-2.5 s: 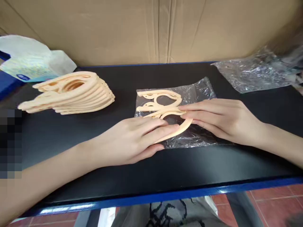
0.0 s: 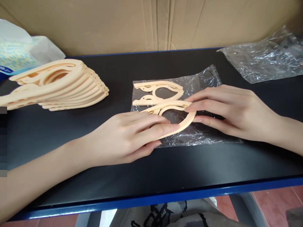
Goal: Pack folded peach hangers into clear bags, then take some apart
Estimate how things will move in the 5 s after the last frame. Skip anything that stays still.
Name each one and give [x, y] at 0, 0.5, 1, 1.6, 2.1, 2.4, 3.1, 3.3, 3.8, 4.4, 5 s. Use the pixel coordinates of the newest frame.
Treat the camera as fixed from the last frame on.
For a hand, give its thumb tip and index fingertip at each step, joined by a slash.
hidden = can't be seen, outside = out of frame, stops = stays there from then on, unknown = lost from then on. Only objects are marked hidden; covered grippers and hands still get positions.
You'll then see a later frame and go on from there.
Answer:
folded peach hanger: [168, 119] [168, 119] [166, 119] [165, 121] [167, 121] [167, 121] [174, 117] [174, 117] [175, 118] [176, 122] [181, 123]
left hand: [157, 137]/[174, 129] [156, 137]/[171, 129] [157, 136]/[173, 130] [157, 133]/[167, 125] [154, 122]/[164, 115] [156, 125]/[165, 112] [152, 122]/[165, 109] [151, 124]/[167, 117] [144, 123]/[167, 119] [150, 126]/[167, 120] [156, 136]/[169, 124]
right hand: [195, 119]/[187, 114] [195, 119]/[187, 114] [193, 119]/[188, 114] [193, 121]/[188, 118] [192, 123]/[187, 116] [187, 128]/[187, 117] [197, 125]/[198, 120] [196, 123]/[198, 119] [195, 128]/[200, 125] [191, 138]/[205, 126] [189, 148]/[211, 129]

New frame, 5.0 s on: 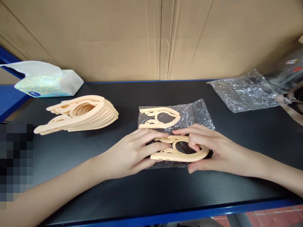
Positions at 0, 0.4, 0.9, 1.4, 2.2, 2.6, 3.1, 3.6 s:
clear plastic bag: [180, 132] [180, 132] [180, 132] [181, 136] [184, 141] [182, 143] [179, 141] [179, 141]
folded peach hanger: [179, 148] [181, 152] [178, 155] [196, 141] [212, 121] [225, 129] [197, 143] hidden
left hand: [159, 159]/[170, 149] [161, 159]/[173, 148] [165, 169]/[169, 143] [160, 156]/[167, 130] [157, 142]/[156, 118] [157, 152]/[163, 128] [159, 166]/[162, 125] [159, 167]/[162, 125]
right hand: [185, 171]/[202, 155] [186, 170]/[202, 157] [184, 174]/[200, 160] [198, 154]/[202, 140] [212, 129]/[214, 117] [222, 139]/[223, 124] [204, 156]/[207, 140] unknown

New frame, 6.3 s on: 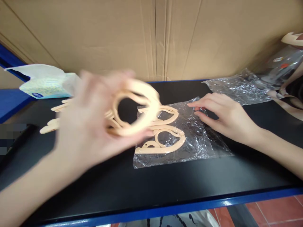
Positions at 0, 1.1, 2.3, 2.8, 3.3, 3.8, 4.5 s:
clear plastic bag: [179, 134] [179, 134] [179, 134] [179, 134] [179, 137] [183, 138] [185, 141]
folded peach hanger: [125, 108] [176, 127] [181, 135] [177, 132] [193, 112] [221, 109] [220, 109]
left hand: [145, 129]/[126, 76] [163, 143]/[158, 115] [163, 148]/[171, 133] [160, 145]/[159, 143] [150, 125]/[154, 113] [150, 127]/[152, 118] [149, 128]/[154, 119]
right hand: [197, 114]/[186, 109] [196, 118]/[187, 107] [177, 149]/[169, 120] [179, 150]/[171, 121] [195, 125]/[188, 97] [219, 118]/[213, 100] [216, 118]/[210, 97]

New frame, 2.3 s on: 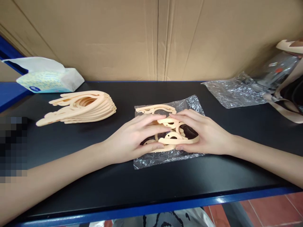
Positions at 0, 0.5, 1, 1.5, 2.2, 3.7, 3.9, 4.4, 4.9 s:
clear plastic bag: [176, 134] [176, 134] [177, 135] [181, 136] [183, 139] [192, 146] [194, 150] stops
folded peach hanger: [156, 112] [156, 112] [156, 112] [158, 116] [160, 117] [172, 131] [173, 136] [171, 133] [170, 131]
folded peach hanger: [160, 142] [160, 142] [160, 142] [160, 142] [160, 142] [180, 151] [184, 155] [181, 156] [179, 157]
folded peach hanger: [180, 131] [176, 129] [193, 109] [219, 107] [218, 108] [177, 123] [171, 127] stops
left hand: [161, 144]/[170, 130] [158, 141]/[157, 140] [150, 121]/[153, 110] [149, 124]/[151, 116] [148, 124]/[154, 116] [148, 123]/[154, 118] [150, 125]/[157, 119] [147, 123]/[155, 121] [146, 119]/[150, 121]
right hand: [175, 147]/[168, 118] [177, 148]/[170, 118] [193, 123]/[188, 95] [217, 117]/[211, 100] [214, 118]/[209, 97] [197, 126]/[188, 104] [191, 129]/[182, 106] [189, 131]/[179, 108] [189, 132]/[179, 113]

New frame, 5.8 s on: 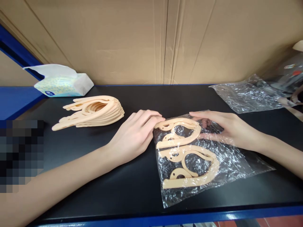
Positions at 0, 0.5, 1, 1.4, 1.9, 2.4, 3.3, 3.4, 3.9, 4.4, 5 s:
clear plastic bag: [204, 158] [205, 156] [205, 156] [205, 156] [205, 156] [207, 157] [200, 148] stops
folded peach hanger: [190, 166] [192, 160] stops
folded peach hanger: [88, 111] [88, 111] [86, 105] [188, 137] [194, 130] [241, 126] [220, 141] [223, 140] [221, 144] [222, 145] [220, 148]
left hand: [152, 126]/[162, 121] [94, 127]/[95, 83] [90, 116]/[91, 90] [176, 153]/[187, 116] [182, 149]/[180, 114] [180, 177]/[184, 125] [170, 184]/[182, 132] [169, 183]/[182, 132] [169, 183]/[183, 132] [171, 182]/[183, 132] [171, 181]/[182, 133]
right hand: [199, 137]/[188, 114] [207, 123]/[194, 107] [219, 113]/[205, 96] [217, 142]/[200, 112] [210, 134]/[196, 111] [234, 141]/[217, 112] [225, 156]/[198, 130] [227, 152]/[203, 130] [223, 159]/[198, 138] [225, 163]/[200, 141] [217, 162]/[194, 138]

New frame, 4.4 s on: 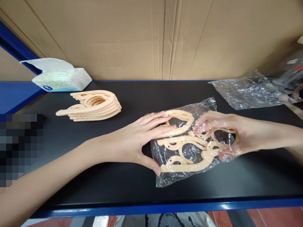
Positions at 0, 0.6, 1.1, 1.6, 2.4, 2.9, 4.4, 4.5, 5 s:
folded peach hanger: [216, 140] [213, 143] [211, 145] [201, 149] [188, 153] [185, 153] stops
right hand: [218, 158]/[194, 136] [210, 156]/[189, 133] [221, 150]/[197, 126] [218, 159]/[193, 130] [212, 163]/[186, 136] [205, 157]/[184, 134] stops

